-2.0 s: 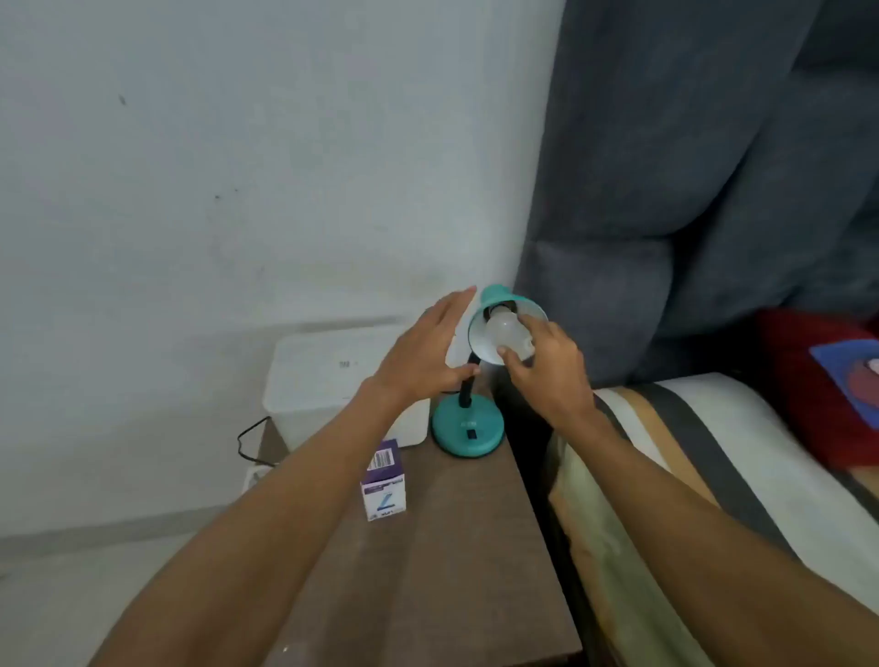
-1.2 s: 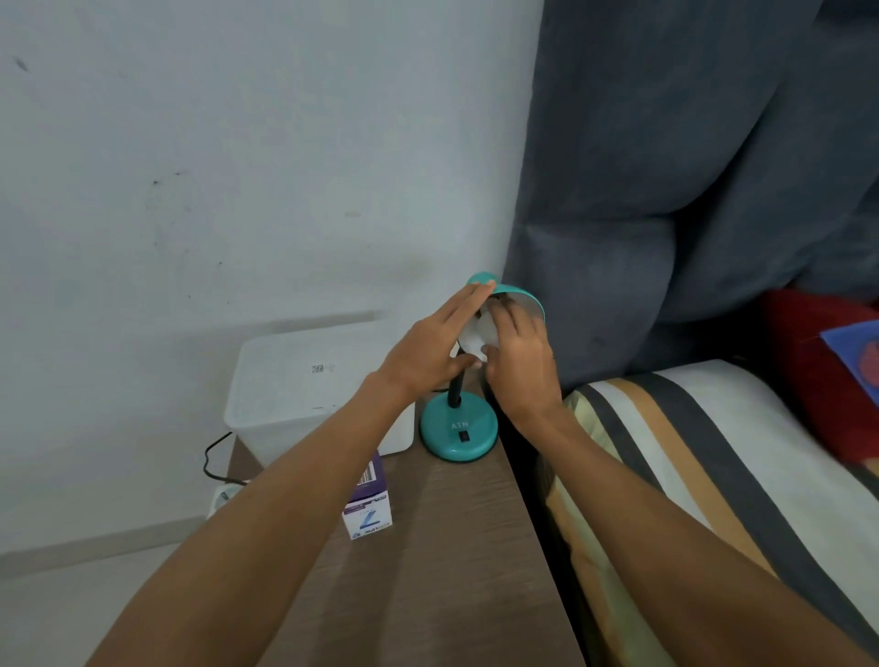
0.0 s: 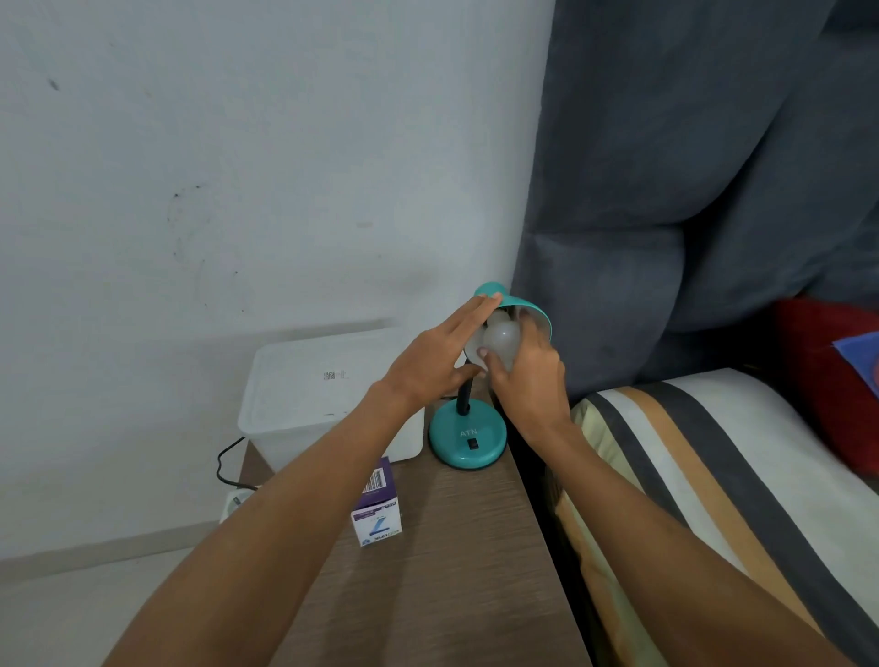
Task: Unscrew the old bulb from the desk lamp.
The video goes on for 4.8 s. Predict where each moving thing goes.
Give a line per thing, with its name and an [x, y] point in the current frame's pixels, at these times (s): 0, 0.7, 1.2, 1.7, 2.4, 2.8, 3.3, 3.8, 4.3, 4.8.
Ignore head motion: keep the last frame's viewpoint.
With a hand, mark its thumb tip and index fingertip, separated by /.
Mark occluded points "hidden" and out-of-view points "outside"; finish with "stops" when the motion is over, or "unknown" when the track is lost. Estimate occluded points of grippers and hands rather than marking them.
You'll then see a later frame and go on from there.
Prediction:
white light bulb: [501, 338] [503, 338] [500, 336] [502, 337] [502, 335] [501, 337] [501, 336] [505, 335] [505, 338] [520, 358]
left hand: [484, 369]/[491, 298] [487, 367]/[493, 297] [484, 370]/[491, 297] [485, 370]/[493, 297] [484, 369]/[493, 296] [483, 370]/[492, 296] [485, 368]/[494, 296] [485, 370]/[492, 297] [486, 368]/[494, 294] [479, 389]/[457, 300]
right hand: [487, 352]/[517, 312] [484, 353]/[515, 313] [492, 358]/[512, 313] [495, 360]/[512, 312] [488, 351]/[516, 314] [492, 354]/[501, 310] [492, 350]/[507, 309] [490, 354]/[520, 313] [498, 361]/[508, 312] [517, 387]/[527, 339]

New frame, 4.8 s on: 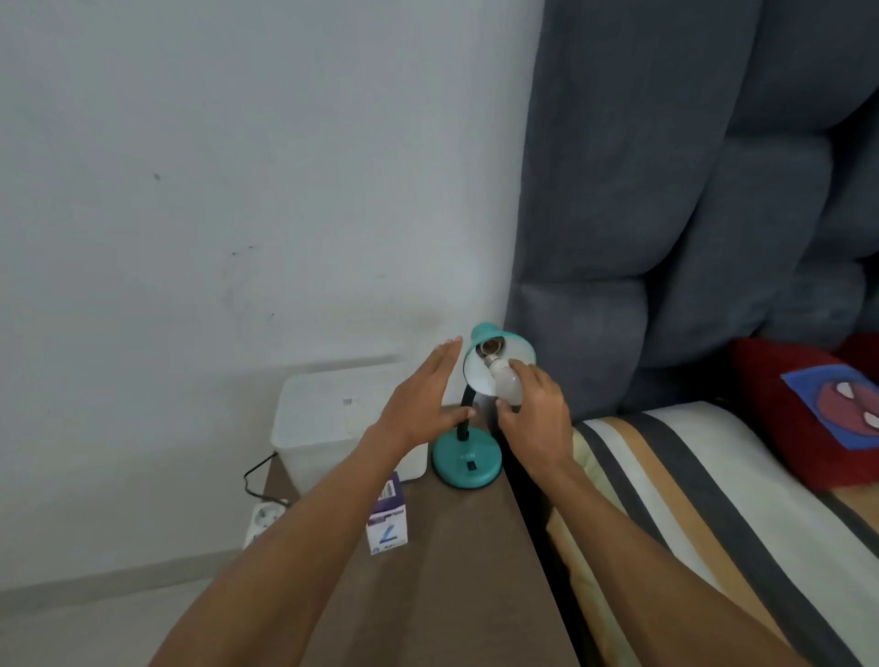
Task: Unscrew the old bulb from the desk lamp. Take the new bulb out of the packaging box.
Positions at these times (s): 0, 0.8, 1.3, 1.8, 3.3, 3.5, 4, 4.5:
white light bulb: [505, 381] [443, 504] [439, 503] [430, 522] stops
left hand: [474, 409]/[456, 336] [403, 530]/[360, 480] [390, 537]/[359, 477] [389, 533]/[361, 475] stops
right hand: [505, 407]/[512, 367] [441, 513]/[455, 480] [437, 520]/[450, 484] [381, 502]/[375, 485] [387, 501]/[376, 490] [370, 500]/[364, 494] stops

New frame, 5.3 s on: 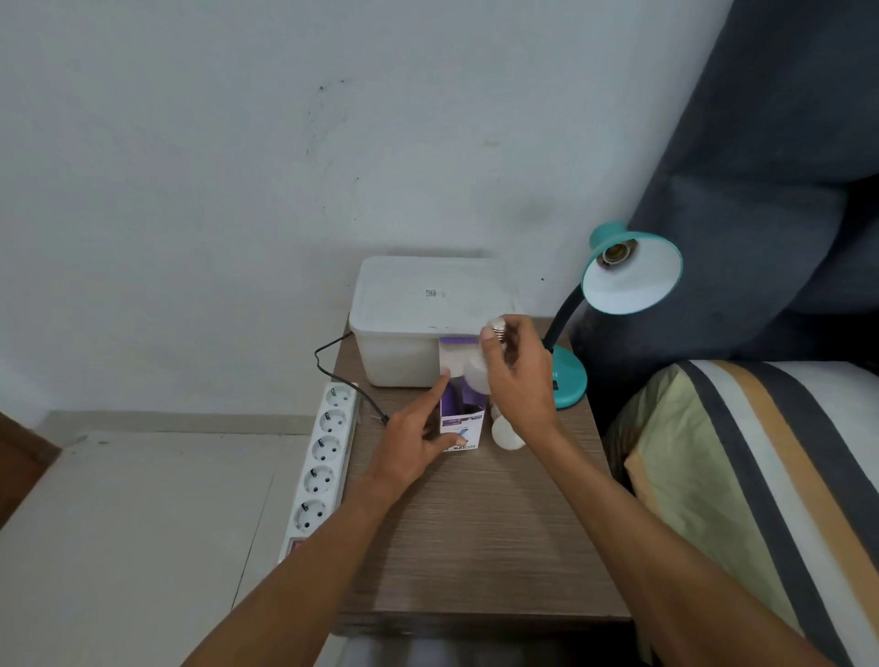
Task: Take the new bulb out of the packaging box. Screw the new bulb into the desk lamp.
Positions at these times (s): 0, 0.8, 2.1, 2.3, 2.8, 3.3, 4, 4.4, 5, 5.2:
white light bulb: [483, 363] [505, 431] [598, 358] [646, 315] [644, 280] [633, 278] stops
purple and white bulb carton: [461, 415] [463, 412] [489, 397] stops
left hand: [464, 440]/[448, 369] [464, 437]/[435, 366] [508, 420]/[486, 347] [578, 378]/[566, 287] [599, 314]/[632, 225] stops
right hand: [486, 331]/[492, 326] [481, 385]/[480, 376] [588, 366]/[610, 340] [624, 322]/[653, 290] [623, 292]/[652, 260] [624, 301]/[652, 251] [616, 285]/[643, 251] [635, 267]/[666, 254] [623, 272]/[655, 249] [631, 270]/[654, 270]

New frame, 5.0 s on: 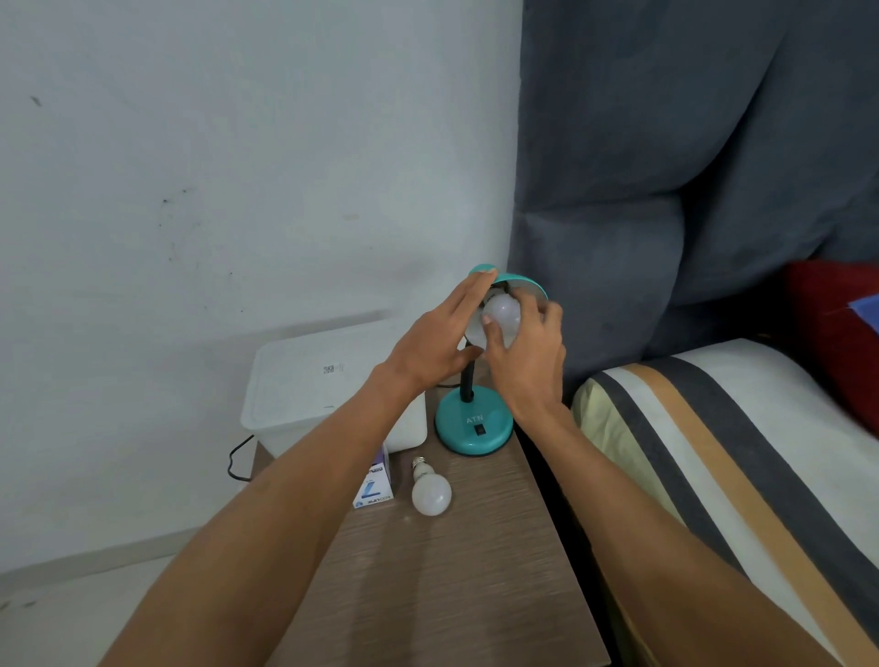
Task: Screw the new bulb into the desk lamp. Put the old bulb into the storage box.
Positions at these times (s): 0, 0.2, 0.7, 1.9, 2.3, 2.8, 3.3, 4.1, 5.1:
left hand: [486, 350]/[489, 275] [485, 351]/[487, 275] [485, 351]/[491, 276] [481, 352]/[490, 275] [482, 354]/[490, 275] [486, 350]/[488, 276] [484, 350]/[487, 275] [482, 352]/[487, 275] [362, 357]/[313, 319]
right hand: [488, 317]/[514, 288] [497, 312]/[523, 305] [503, 309]/[527, 303] [489, 332]/[510, 297] [484, 336]/[502, 295] [486, 329]/[511, 294] [491, 321]/[517, 291] [490, 340]/[505, 291] [376, 331]/[394, 287]

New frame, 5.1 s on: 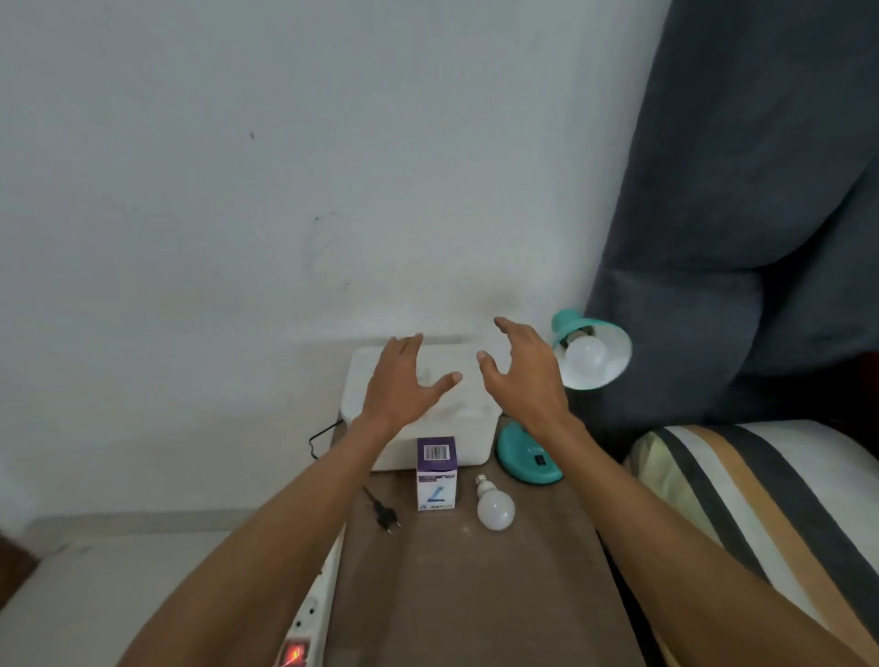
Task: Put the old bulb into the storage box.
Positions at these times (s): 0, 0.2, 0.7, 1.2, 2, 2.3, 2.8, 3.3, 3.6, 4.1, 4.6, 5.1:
white light bulb: [494, 506] [494, 506] [494, 506] [494, 506] [494, 506] [494, 506] [494, 506] [494, 506] [485, 500] [487, 472] [427, 383] [406, 402]
white storage box lid: [434, 385] [434, 385] [417, 379] [416, 376] [428, 466] [439, 593] [445, 643] stops
left hand: [458, 371]/[416, 333] [405, 386]/[356, 357] [396, 393]/[349, 364] [397, 388]/[349, 363] [400, 496]/[335, 442] [410, 627]/[337, 561] outside/[351, 608] [395, 511]/[349, 470] [396, 411]/[334, 380] [407, 406]/[344, 373] [410, 412]/[364, 380] [410, 413]/[363, 379]
right hand: [482, 350]/[500, 316] [463, 375]/[491, 347] [460, 392]/[482, 366] [459, 386]/[484, 360] [484, 476]/[520, 433] [494, 599]/[539, 546] [495, 653]/[537, 605] [488, 517]/[506, 494] [476, 490]/[490, 475] [473, 478]/[486, 449] [416, 396]/[423, 368] [403, 402]/[412, 390]

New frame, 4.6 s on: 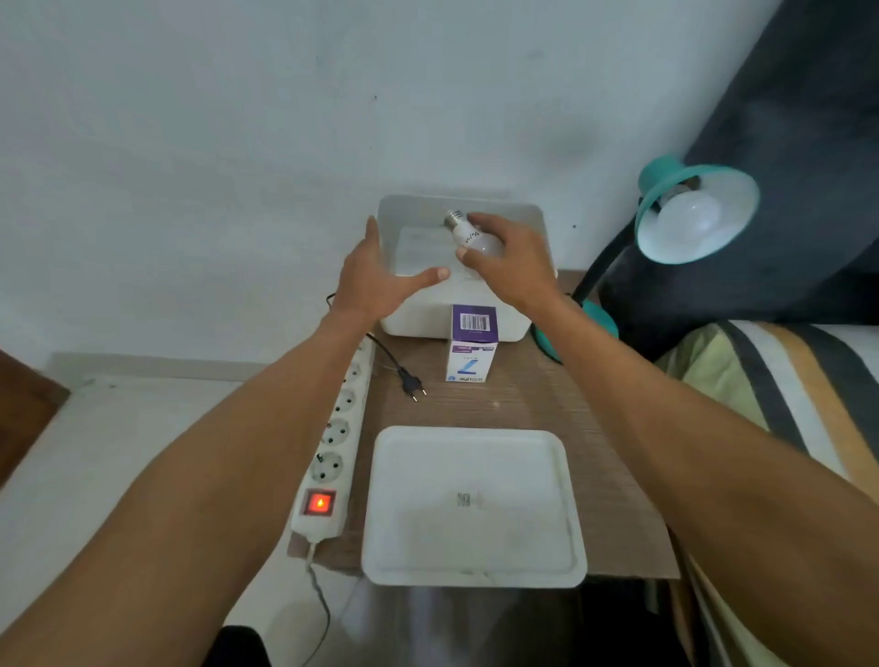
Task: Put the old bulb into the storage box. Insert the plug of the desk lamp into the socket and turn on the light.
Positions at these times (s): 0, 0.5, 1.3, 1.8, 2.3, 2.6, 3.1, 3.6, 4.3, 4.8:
white light bulb: [475, 238] [443, 262] [454, 273] [454, 273] [454, 273] [454, 273] hidden hidden hidden hidden
white storage box lid: [471, 502] [471, 502] [471, 502] [471, 502] [472, 489] [480, 408] [466, 244] [462, 234] stops
left hand: [451, 270]/[395, 230] [452, 271]/[393, 228] [458, 444]/[379, 385] [453, 525]/[382, 462] [449, 505]/[376, 458] [453, 429]/[377, 371] [444, 258]/[380, 230] [439, 238]/[396, 239] [399, 252]/[361, 235] [378, 441]/[337, 376]
right hand: [461, 252]/[470, 219] [442, 259]/[450, 249] [518, 402]/[529, 374] [525, 515]/[557, 469] [531, 502]/[561, 465] [544, 427]/[585, 386] [528, 250]/[566, 219] [512, 234]/[544, 216] [489, 216]/[502, 190] [385, 366]/[393, 361]

